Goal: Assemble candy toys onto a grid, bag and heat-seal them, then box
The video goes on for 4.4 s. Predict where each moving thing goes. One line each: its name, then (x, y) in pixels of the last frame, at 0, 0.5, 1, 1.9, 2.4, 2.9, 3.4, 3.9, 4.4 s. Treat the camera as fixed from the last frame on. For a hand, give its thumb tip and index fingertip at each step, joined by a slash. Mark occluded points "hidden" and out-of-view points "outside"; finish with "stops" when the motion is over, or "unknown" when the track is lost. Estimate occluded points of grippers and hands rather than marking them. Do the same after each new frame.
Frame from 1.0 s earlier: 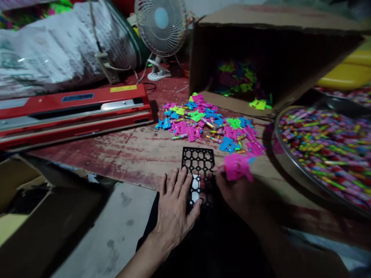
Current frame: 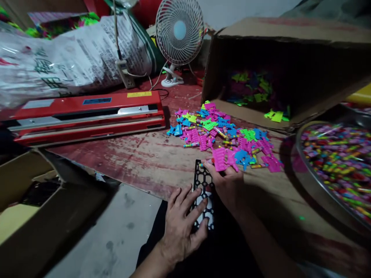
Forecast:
black plastic grid: (205, 195) (200, 194) (203, 206) (220, 207) (216, 199) (216, 205) (213, 207) (204, 213) (198, 213)
pink candy toy gun: (224, 160) (210, 154) (210, 151) (210, 144) (198, 153) (210, 151) (199, 160) (203, 162) (204, 163)
blue candy toy gun: (243, 158) (243, 158) (243, 158) (243, 158) (242, 166) (242, 174) (238, 168) (223, 173) (209, 175)
left hand: (200, 219)/(208, 202) (198, 218)/(207, 204) (215, 145)/(209, 131) (209, 144)/(210, 134) (196, 171)/(196, 160) (204, 168)/(205, 163) (197, 170)/(197, 171) (199, 187)/(200, 171) (198, 184)/(200, 170)
right hand: (207, 171)/(203, 165) (200, 159)/(203, 164) (198, 165)/(197, 157) (206, 165)/(198, 158) (238, 159)/(228, 152) (258, 184)/(249, 172) (250, 181)/(249, 184) (208, 179)/(206, 179) (202, 180)/(201, 186)

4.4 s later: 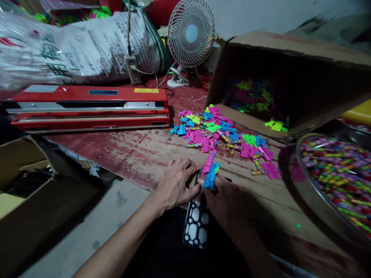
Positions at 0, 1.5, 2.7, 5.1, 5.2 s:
black plastic grid: (199, 213) (204, 190) (209, 193) hidden hidden
pink candy toy gun: (208, 163) (196, 147) (202, 142) hidden hidden
blue candy toy gun: (211, 176) (197, 158) (201, 154) hidden hidden
pink candy toy gun: hidden (233, 177) (202, 167) hidden hidden
left hand: (200, 184)/(203, 170) (198, 191)/(194, 166) (209, 163)/(197, 134) unknown
right hand: (205, 180)/(203, 186) (213, 181)/(210, 180) (213, 172)/(203, 166) (189, 184)/(182, 178) (186, 184)/(181, 175)

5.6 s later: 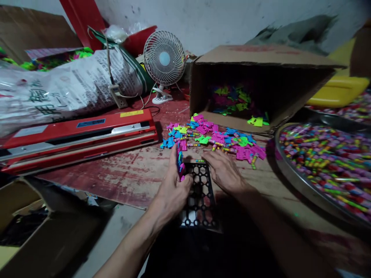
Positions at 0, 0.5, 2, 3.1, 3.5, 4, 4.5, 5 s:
black plastic grid: (198, 195) hidden (197, 195) (197, 184) (195, 179) (193, 180) (198, 186) (196, 175)
pink candy toy gun: (179, 152) hidden (179, 155) (182, 150) (178, 145) (175, 149) (179, 147) (177, 141)
blue candy toy gun: (180, 159) hidden (182, 157) (182, 157) (180, 152) (177, 155) (180, 154) (179, 151)
pink candy toy gun: (183, 178) hidden (184, 184) (184, 170) (182, 169) (182, 172) (183, 169) (182, 172)
pink candy toy gun: hidden (212, 183) (186, 203) (184, 176) (183, 175) (183, 177) (184, 179) (184, 180)
green candy toy gun: hidden hidden hidden (222, 179) (209, 191) (204, 196) (189, 202) (185, 214)
right hand: (214, 164)/(201, 158) (228, 188)/(226, 184) (188, 214)/(180, 216) (212, 188)/(210, 186) (195, 204)/(195, 208) (190, 206)/(190, 205) (192, 210)/(185, 212) (202, 194)/(190, 184)

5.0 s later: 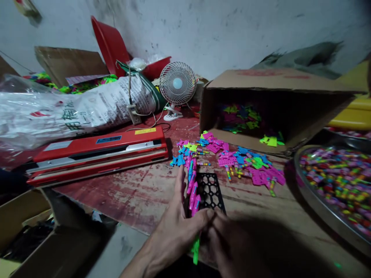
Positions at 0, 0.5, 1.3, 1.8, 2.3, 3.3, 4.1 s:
black plastic grid: (208, 201) (208, 200) (216, 208) (217, 206) (219, 208) (214, 205) (213, 212)
green candy toy gun: (197, 247) (194, 234) (193, 237) (196, 235) (196, 238) (192, 240) (194, 238)
pink candy toy gun: hidden hidden (216, 169) (210, 161) (203, 169) (200, 156) hidden
pink candy toy gun: hidden hidden hidden hidden hidden (220, 166) (203, 172)
left hand: (215, 208)/(184, 166) (191, 180)/(193, 167) (203, 160)/(204, 151) (204, 159)/(202, 147) (208, 155)/(208, 150) (209, 157)/(208, 158) (210, 151)/(208, 158)
right hand: (213, 222)/(201, 209) (210, 163)/(202, 160) (211, 177)/(208, 176) (206, 169)/(204, 172) (206, 176)/(199, 172) (220, 176)/(220, 173) (206, 187)/(200, 185)

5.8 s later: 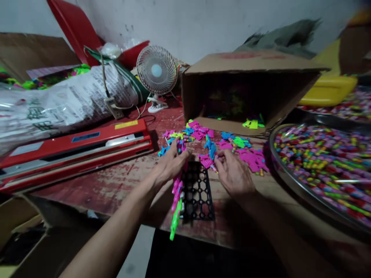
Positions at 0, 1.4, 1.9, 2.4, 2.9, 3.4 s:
black plastic grid: (196, 192) (197, 195) (195, 196) (190, 204) (191, 189) (191, 191)
green candy toy gun: (176, 219) (174, 220) (176, 221) (178, 219) (172, 225) (164, 216)
pink candy toy gun: hidden (206, 163) (205, 174) (200, 178) (184, 190) hidden
left hand: (192, 151)/(182, 139) (197, 154)/(181, 134) (191, 158)/(179, 139) (190, 159)/(178, 138) (189, 150)/(175, 138) (186, 169)/(175, 136)
right hand: (216, 161)/(214, 158) (217, 174)/(213, 173) (196, 191)/(201, 193) (192, 188)/(193, 193) (188, 199)/(181, 193) (229, 183)/(220, 170)

